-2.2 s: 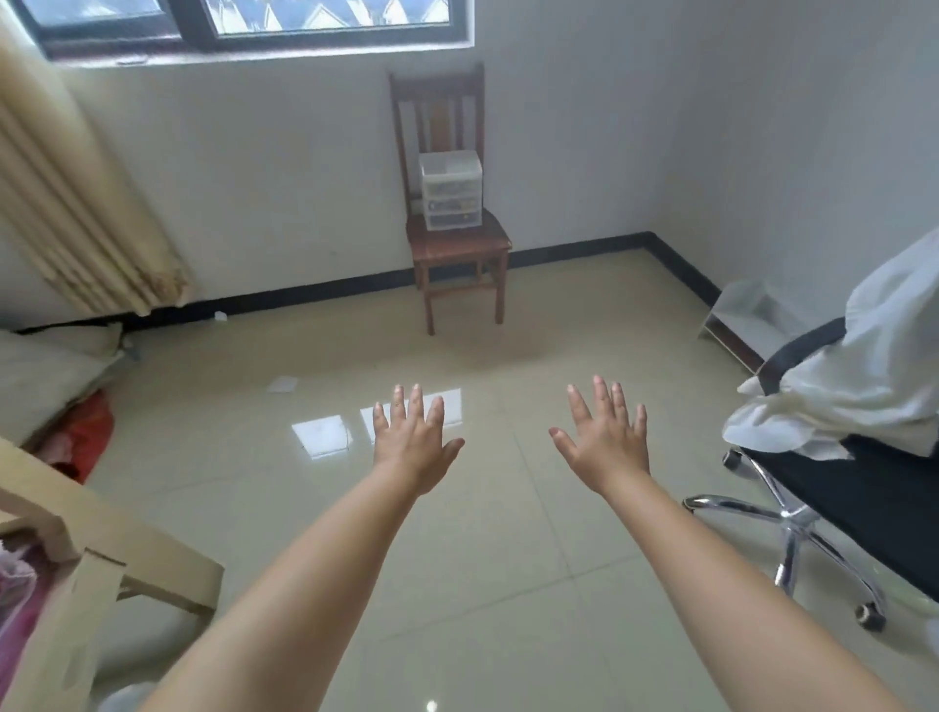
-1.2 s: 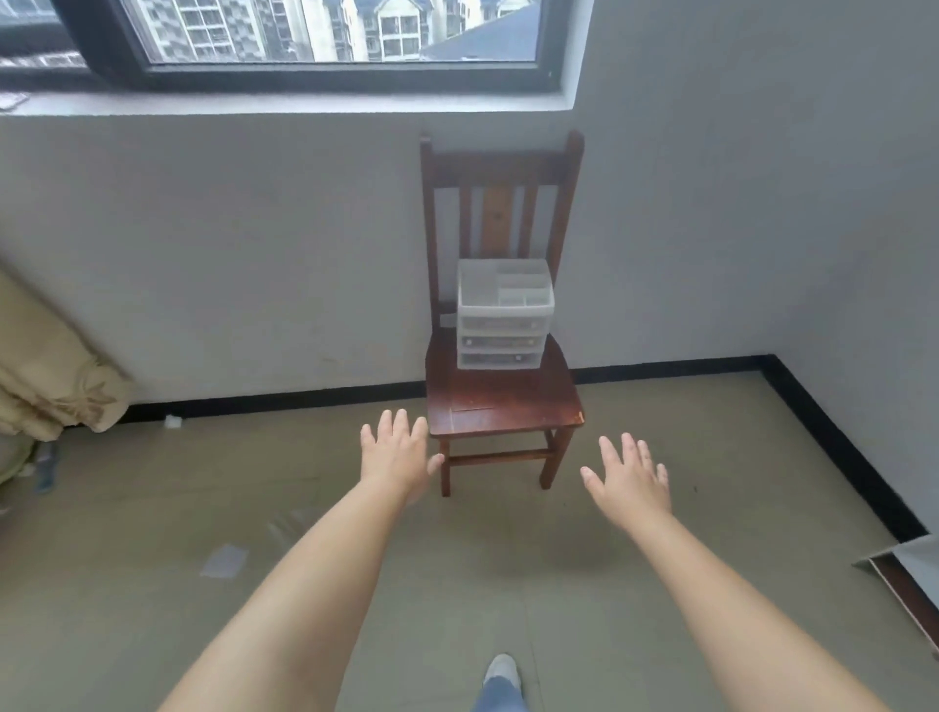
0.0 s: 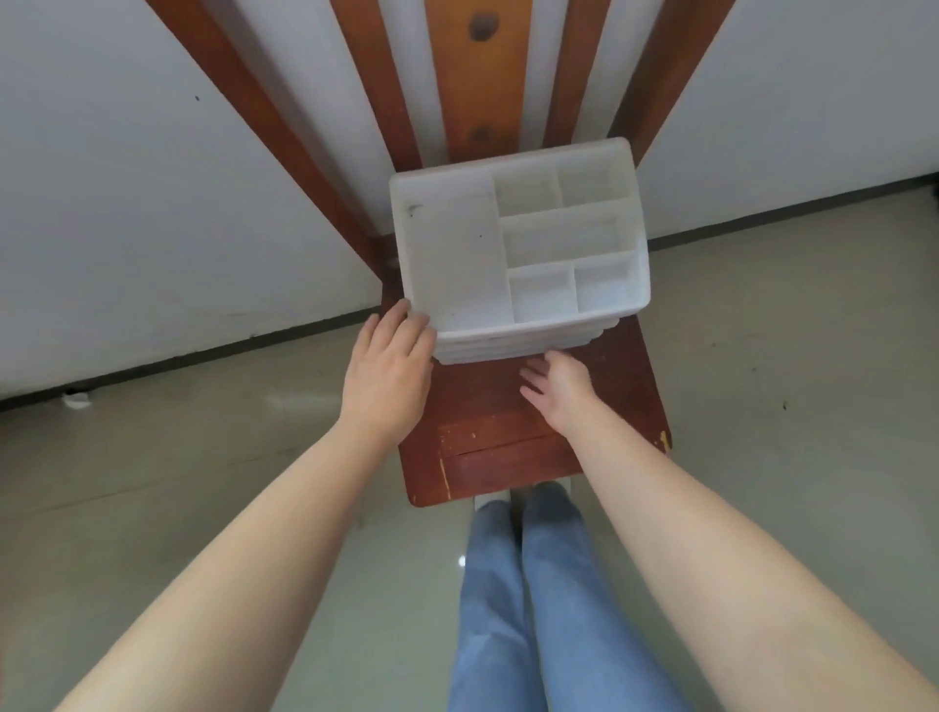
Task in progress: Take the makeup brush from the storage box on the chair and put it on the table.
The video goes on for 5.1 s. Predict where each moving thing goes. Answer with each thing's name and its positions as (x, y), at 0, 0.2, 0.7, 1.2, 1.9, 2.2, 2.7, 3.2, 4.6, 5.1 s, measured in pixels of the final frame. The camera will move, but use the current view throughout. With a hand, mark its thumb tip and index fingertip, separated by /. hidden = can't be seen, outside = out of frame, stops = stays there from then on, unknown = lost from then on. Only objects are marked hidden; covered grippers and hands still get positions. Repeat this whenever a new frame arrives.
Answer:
clear plastic drawer: (516, 354) (523, 351) (536, 352) (541, 382) (534, 382) (536, 385) (538, 382) (545, 375) stops
bunch of black and pink makeup brushes: hidden hidden hidden (553, 365) (537, 370) (541, 375) (567, 395) (593, 376) (626, 424) (631, 414)
bunch of silver brush and slim cosmetics: hidden hidden hidden (478, 381) (478, 381) (478, 381) (478, 381) (494, 383) (540, 405) (522, 380)
left hand: (414, 366)/(417, 339) (412, 367)/(428, 349) (414, 383)/(440, 362) (466, 413)/(476, 386) (462, 436)/(480, 418) (461, 437)/(482, 419) (481, 432)/(483, 423) (460, 402)/(474, 377) (533, 405)/(549, 397) (531, 384)/(540, 370)
right hand: (541, 356)/(537, 351) (536, 338)/(528, 333) (543, 341)/(539, 343) (554, 419)/(548, 429) (537, 385)/(517, 334) (549, 385)/(531, 343) (585, 395)/(569, 374) (606, 386)/(597, 362) (633, 449)/(597, 417) (631, 441)/(623, 410)

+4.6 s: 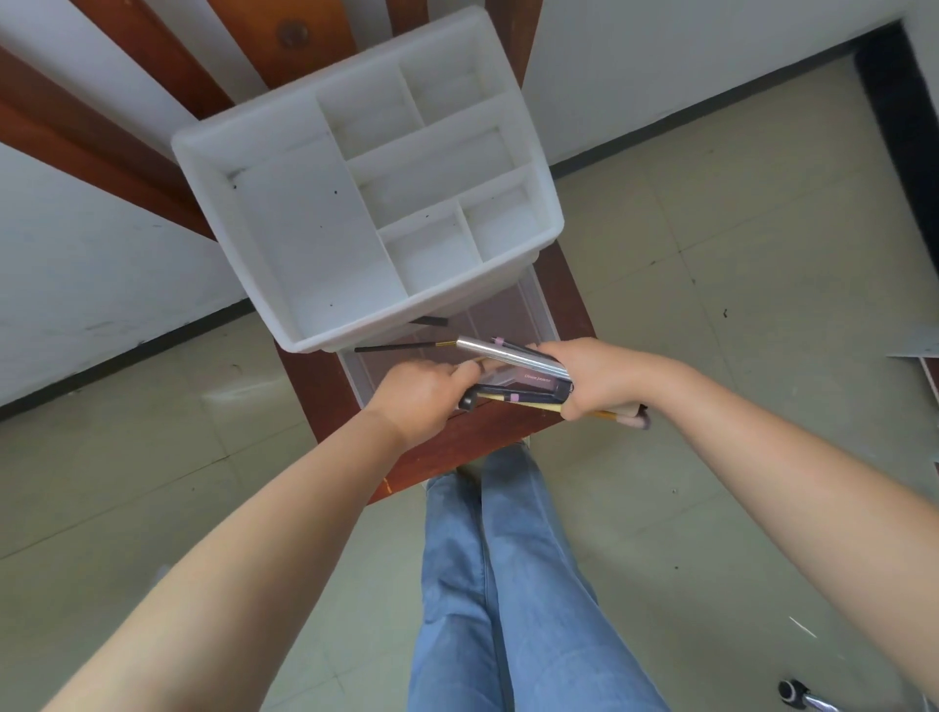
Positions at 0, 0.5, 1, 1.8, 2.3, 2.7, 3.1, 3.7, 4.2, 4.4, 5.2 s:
bunch of black and pink makeup brushes: (555, 388) (559, 374) (537, 371) (591, 388) (560, 384) (555, 388) (553, 389) (551, 383) (550, 385) (550, 384) (551, 377)
bunch of silver brush and slim cosmetics: (458, 382) (431, 357) (426, 361) (442, 365) (462, 358) (457, 359) (473, 363) (454, 361) (473, 358) (476, 358) (438, 372)
left hand: (451, 382)/(470, 368) (445, 359)/(454, 339) (446, 363)/(455, 343) (434, 384)/(437, 364) (460, 362)/(443, 346) (459, 377)/(446, 368) (467, 378)/(463, 373) (453, 365)/(439, 358) (471, 381)/(463, 374) (486, 372)/(466, 370) (426, 389)/(420, 369)
right hand: (566, 413)/(522, 385) (564, 404)/(550, 373) (544, 402)/(531, 372) (610, 404)/(592, 376) (577, 391)/(565, 363) (576, 388)/(561, 367) (574, 389)/(558, 366) (573, 388)/(560, 364) (570, 392)/(550, 358) (569, 393)/(552, 362) (571, 382)/(559, 358)

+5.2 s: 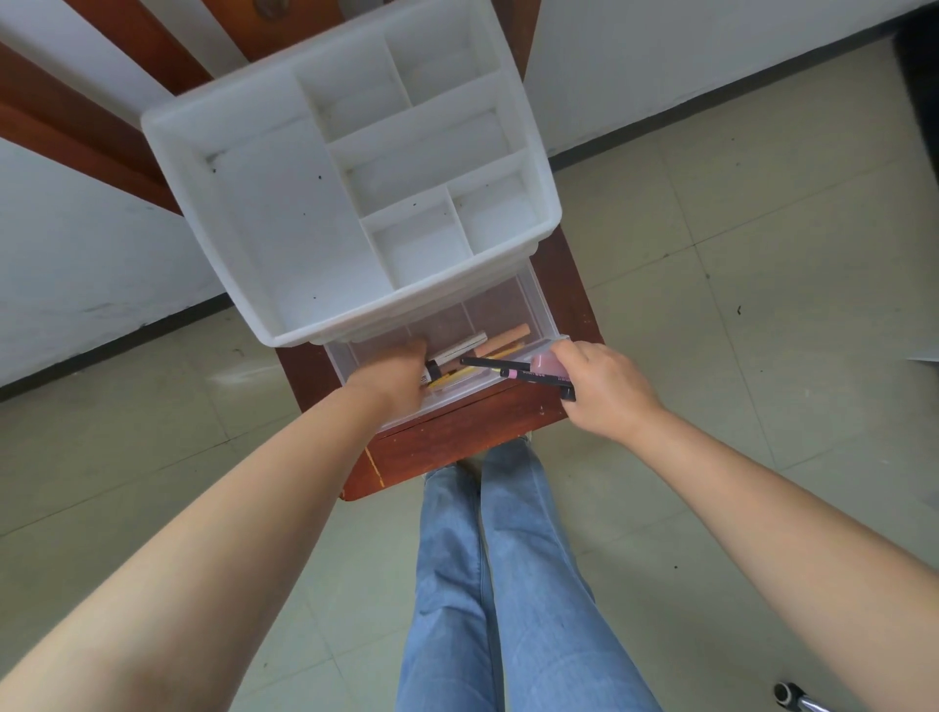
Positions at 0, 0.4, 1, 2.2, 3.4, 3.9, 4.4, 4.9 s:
clear plastic drawer: (449, 344) (448, 341) (450, 342) (452, 337) (450, 346) (443, 319) (429, 312) hidden
bunch of black and pink makeup brushes: (552, 376) (550, 372) (550, 356) (545, 370) (532, 393) (471, 372) (478, 358) (743, 445)
bunch of silver brush and slim cosmetics: (434, 367) (438, 366) (424, 351) (469, 345) (429, 358) (358, 406) (367, 409) (647, 312)
left hand: (422, 384)/(417, 363) (425, 386)/(421, 363) (437, 372)/(428, 360) (442, 351)/(453, 334) (407, 387)/(407, 368) (323, 443)/(323, 414) (330, 442)/(331, 411) (569, 317)/(595, 283)
right hand: (573, 382)/(561, 357) (571, 378)/(559, 356) (570, 367)/(558, 336) (560, 384)/(547, 353) (559, 415)/(542, 390) (496, 370)/(457, 349) (501, 365)/(472, 340) (784, 476)/(758, 419)

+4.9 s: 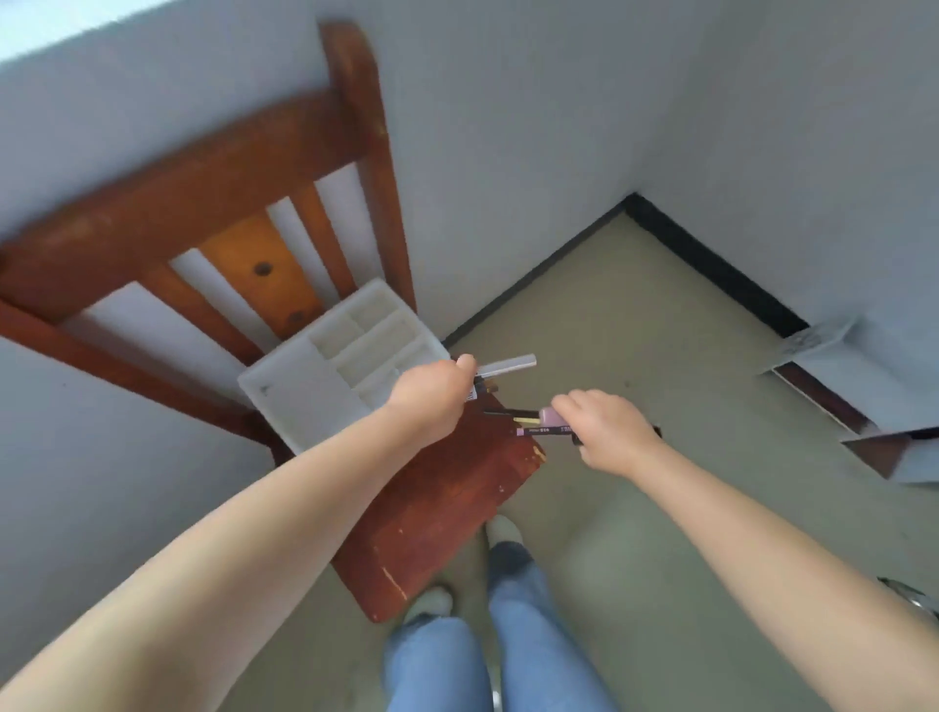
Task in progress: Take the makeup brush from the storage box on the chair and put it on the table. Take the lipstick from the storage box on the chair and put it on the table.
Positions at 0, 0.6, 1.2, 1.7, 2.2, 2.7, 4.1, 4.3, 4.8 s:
bunch of silver brush and slim cosmetics: (481, 377) outside hidden hidden hidden hidden hidden hidden hidden
left hand: (452, 390)/(458, 374) outside unknown
right hand: (581, 428)/(561, 409) outside unknown

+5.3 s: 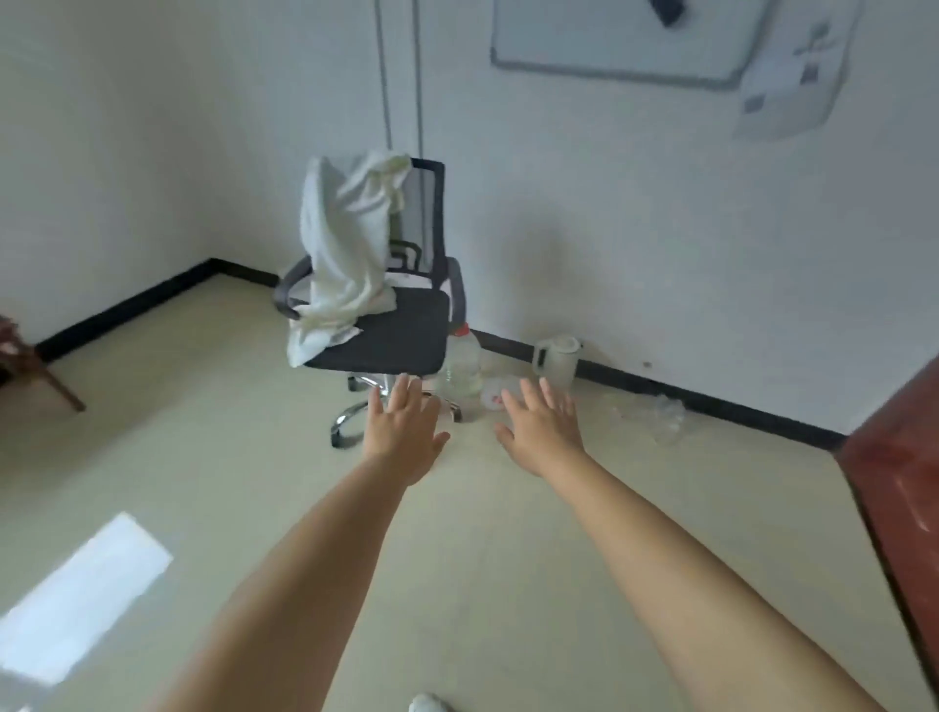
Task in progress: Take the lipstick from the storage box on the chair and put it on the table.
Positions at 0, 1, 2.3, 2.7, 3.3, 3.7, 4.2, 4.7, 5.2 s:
left hand: (446, 427)/(432, 389) outside outside outside outside outside outside outside outside
right hand: (494, 418)/(504, 385) outside outside outside outside outside outside outside outside

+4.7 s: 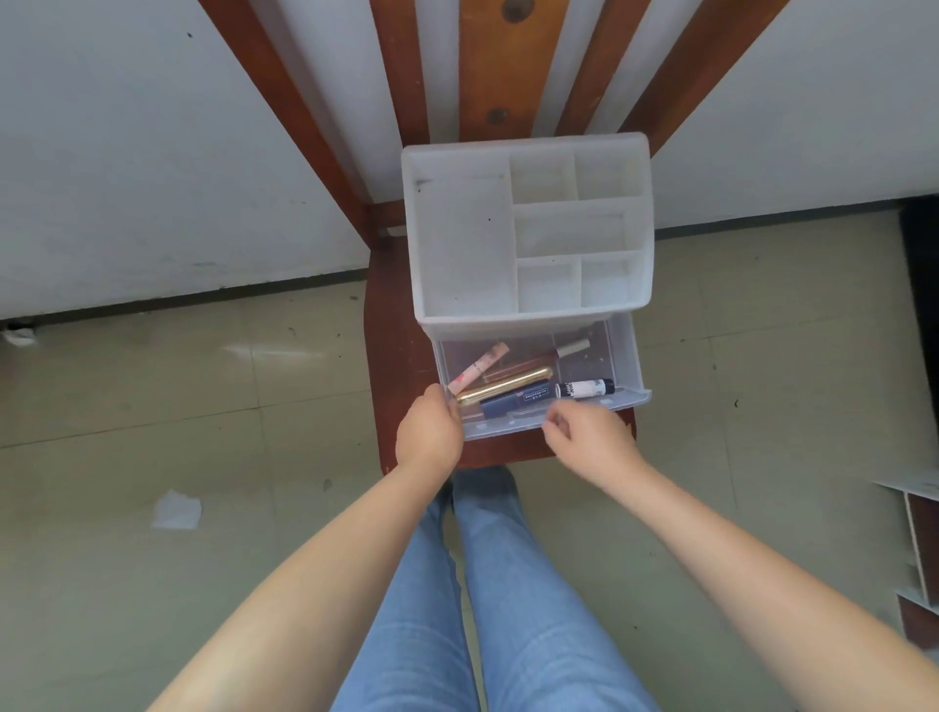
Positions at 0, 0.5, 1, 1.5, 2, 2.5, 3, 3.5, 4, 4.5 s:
clear plastic drawer: (538, 374) (532, 370) (536, 363) (532, 370) (516, 367) (519, 360) (525, 361) (521, 322) (516, 334) (516, 334)
bunch of gold, pink and blue lipsticks: (502, 385) (477, 380) (491, 378) (558, 455) (562, 427) (577, 434) (571, 425) (499, 346) (597, 380) outside
white tube and pink lip gloss bunch: (575, 377) (575, 377) (575, 377) (575, 377) (621, 371) (639, 371) (622, 363) (390, 396) (583, 356) hidden
left hand: (445, 392)/(441, 404) (440, 395)/(436, 399) (430, 400)/(430, 397) (430, 401)/(429, 387) (546, 375)/(541, 358) (582, 380)/(566, 367) (563, 369)/(569, 357) (399, 392)/(380, 399) (548, 329)/(505, 311) outside
right hand: (548, 420)/(549, 426) (504, 388)/(458, 346) (514, 380)/(500, 357) (568, 458)/(568, 439) (577, 421)/(584, 407) (577, 448)/(604, 428) (588, 439)/(594, 419) (528, 348)/(507, 326) (610, 400)/(614, 369) outside

